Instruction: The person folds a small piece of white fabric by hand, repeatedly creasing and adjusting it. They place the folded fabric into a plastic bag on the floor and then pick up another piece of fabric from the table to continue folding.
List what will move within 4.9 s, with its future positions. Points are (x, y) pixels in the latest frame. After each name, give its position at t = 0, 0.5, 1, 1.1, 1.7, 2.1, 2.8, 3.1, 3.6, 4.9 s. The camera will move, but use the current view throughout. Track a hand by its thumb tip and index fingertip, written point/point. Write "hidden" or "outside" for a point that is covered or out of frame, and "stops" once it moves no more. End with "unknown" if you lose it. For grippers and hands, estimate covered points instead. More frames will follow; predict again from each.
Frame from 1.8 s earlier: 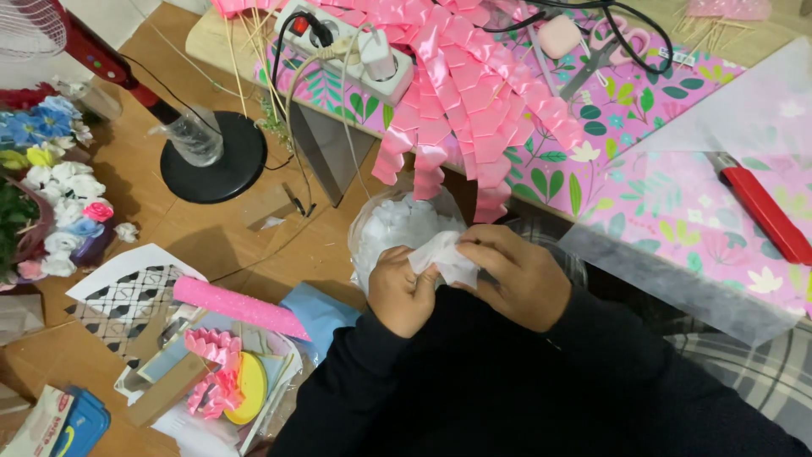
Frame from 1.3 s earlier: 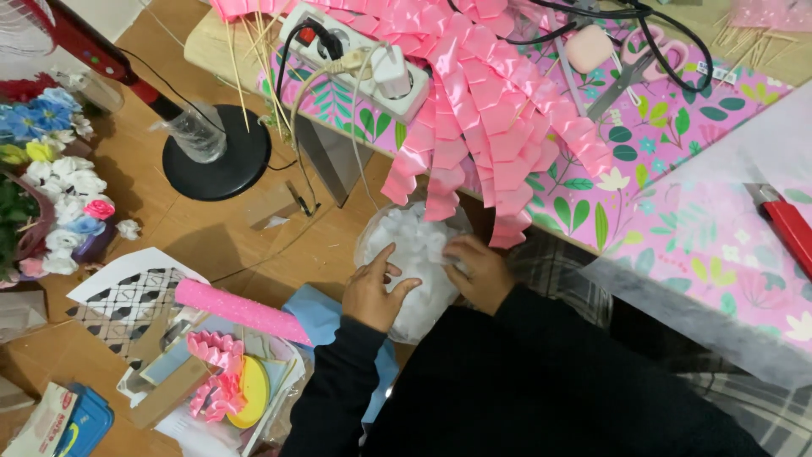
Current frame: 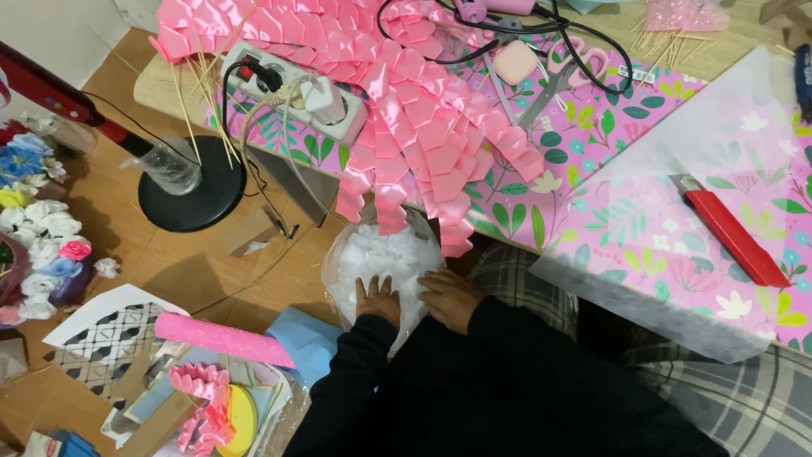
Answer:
small white fabric piece: hidden hidden hidden hidden hidden hidden hidden hidden (644, 256) (655, 224)
large translucent white sheet: (691, 216) (691, 216) (691, 216) (691, 216) (668, 204) (661, 203) (668, 177) (671, 170) (688, 158) (725, 187)
red utility knife: (731, 234) (731, 234) (731, 234) (723, 212) (707, 214) (760, 207) outside stops
left hand: (389, 311)/(396, 293) (372, 303)/(366, 261) (391, 270)/(395, 257) (419, 269)/(432, 265) (635, 199)/(655, 177) (604, 173)/(613, 135) (610, 231)/(587, 182) (610, 290)/(616, 228) (619, 278)/(626, 239) (618, 237)/(632, 217)
right hand: (425, 308)/(419, 299) (484, 330)/(467, 316) (711, 270)/(723, 255) (720, 256)/(748, 223) (717, 255)/(736, 224) (739, 250)/(767, 227) (629, 300)/(671, 247) (633, 300)/(666, 258) (668, 289)/(674, 278) (680, 229)/(678, 219)

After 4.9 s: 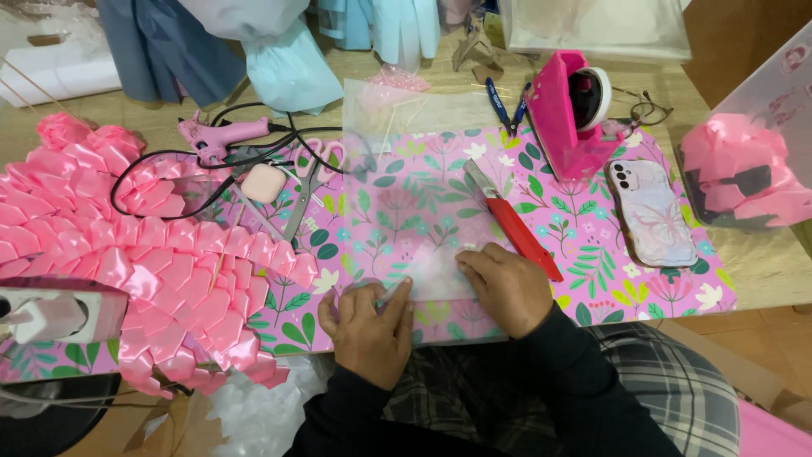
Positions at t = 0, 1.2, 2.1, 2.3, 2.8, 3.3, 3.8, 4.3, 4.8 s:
small white fabric piece: (438, 274) (432, 275) (429, 283) (433, 295) (478, 299) (467, 285) (465, 287) (459, 288) (461, 300)
red utility knife: (516, 226) (516, 226) (516, 226) (516, 226) (516, 226) (516, 226) (515, 233) (484, 250) (481, 239)
left hand: (409, 304)/(409, 283) (415, 306)/(405, 277) (401, 307)/(403, 302) (422, 322)/(416, 331) (485, 388)/(462, 299) (457, 311)/(446, 270) (452, 309)/(451, 308) (447, 311)/(443, 312) (452, 315)/(449, 315)
right hand: (463, 266)/(460, 257) (428, 329)/(435, 289) (430, 322)/(439, 288) (440, 311)/(436, 299) (488, 338)/(476, 328) (485, 297)/(501, 258) (521, 266)/(526, 241) (484, 272)/(485, 246) (479, 321)/(474, 312)

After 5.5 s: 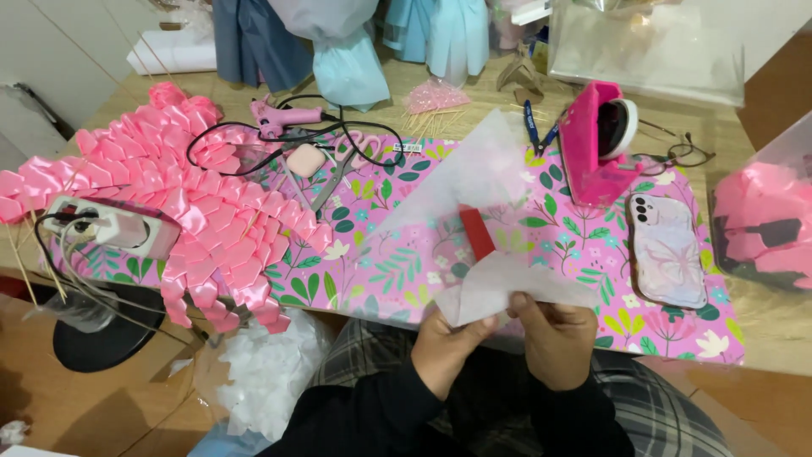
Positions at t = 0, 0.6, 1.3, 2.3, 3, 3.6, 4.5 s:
small white fabric piece: (501, 287) (501, 312) (507, 306) (499, 311) (495, 308) (496, 311) (485, 310)
left hand: (495, 318)/(497, 294) (528, 347)/(521, 294) (503, 322)/(500, 297) (483, 320)/(480, 291) (478, 327)/(476, 296) (476, 323)/(469, 289) (484, 326)/(477, 296)
right hand: (517, 295)/(519, 306) (530, 321)/(525, 312) (531, 311)/(526, 304) (501, 344)/(497, 314) (502, 334)/(495, 324) (488, 337)/(506, 317) (484, 331)/(494, 320)

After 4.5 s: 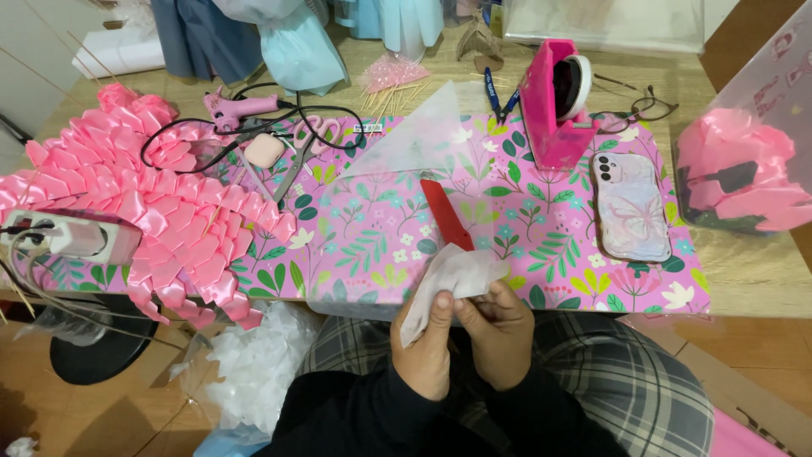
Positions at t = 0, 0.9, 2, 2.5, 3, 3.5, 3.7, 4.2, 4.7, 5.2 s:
small white fabric piece: (452, 279) (468, 267) (475, 312) (483, 328) (491, 303) (483, 331) (482, 343) (472, 342) (484, 338) (483, 338)
left hand: (447, 293)/(443, 266) (458, 294)/(455, 281) (465, 299)/(449, 320) (457, 310)/(460, 321) (473, 314)/(465, 316) (476, 338)/(476, 344) (473, 335)/(480, 342) (456, 329)/(438, 352) (466, 352)/(466, 358) (474, 345)/(468, 348)
right hand: (455, 300)/(464, 288) (479, 295)/(475, 306) (481, 311)/(478, 305) (487, 324)/(484, 322) (480, 324)/(485, 321) (486, 330)/(492, 316) (483, 328)/(496, 299) (472, 332)/(487, 299) (485, 357)/(497, 300) (470, 348)/(484, 307)

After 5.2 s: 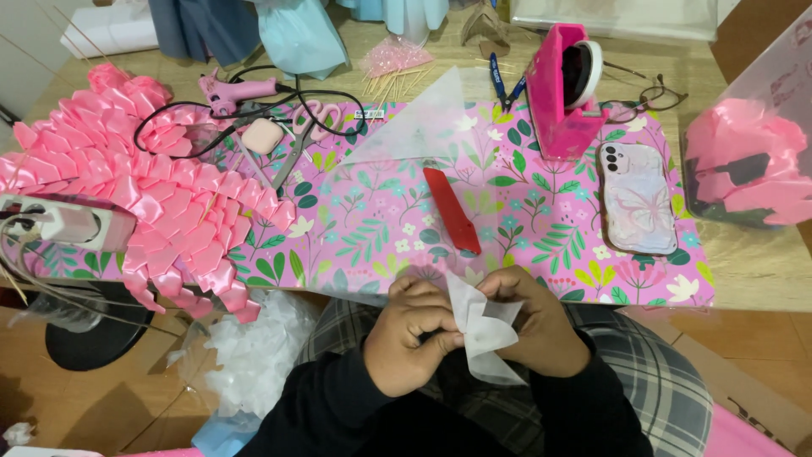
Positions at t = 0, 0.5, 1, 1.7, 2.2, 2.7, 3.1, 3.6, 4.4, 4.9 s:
small white fabric piece: (483, 329) (477, 314) (427, 256) (457, 277) (468, 304) (453, 278) (461, 283) (461, 290) (447, 297) (447, 275)
left hand: (474, 336)/(468, 339) (457, 314)/(459, 321) (444, 287)/(446, 278) (476, 302)/(480, 288) (484, 313)/(477, 303) (468, 304)/(469, 282) (475, 302)/(474, 282) (477, 319)/(471, 280) (466, 315)/(466, 293) (469, 293)/(469, 271)
right hand: (469, 339)/(484, 297) (502, 324)/(505, 322) (501, 298)/(519, 290) (486, 301)/(489, 298) (486, 310)/(486, 303) (475, 298)/(487, 292) (479, 298)/(488, 291) (480, 318)/(489, 319) (467, 322)/(472, 314) (476, 295)/(481, 293)

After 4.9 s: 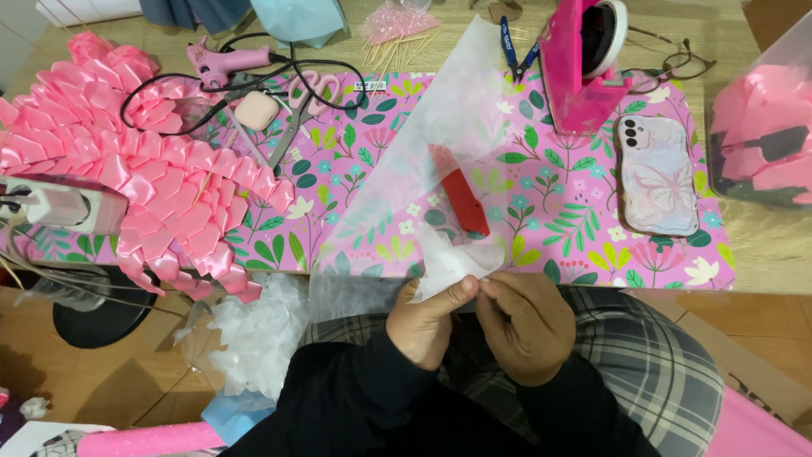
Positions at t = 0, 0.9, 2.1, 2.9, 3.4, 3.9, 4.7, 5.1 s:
small white fabric piece: (450, 261) (454, 274) (391, 256) (362, 242) stops
pink tape dispenser: (584, 63) (584, 63) (584, 63) (580, 70) (580, 87) (586, 69) (582, 53) (585, 50)
left hand: (473, 280)/(473, 257) (472, 289)/(476, 273) (418, 264)/(413, 248) (383, 246)/(387, 240) stops
right hand: (480, 285)/(486, 282) (479, 298)/(482, 303) (485, 232)/(492, 215) (617, 76)/(628, 98) (621, 89)/(625, 109) (620, 77)/(629, 92) (628, 85)/(634, 87) (622, 85)/(616, 87)

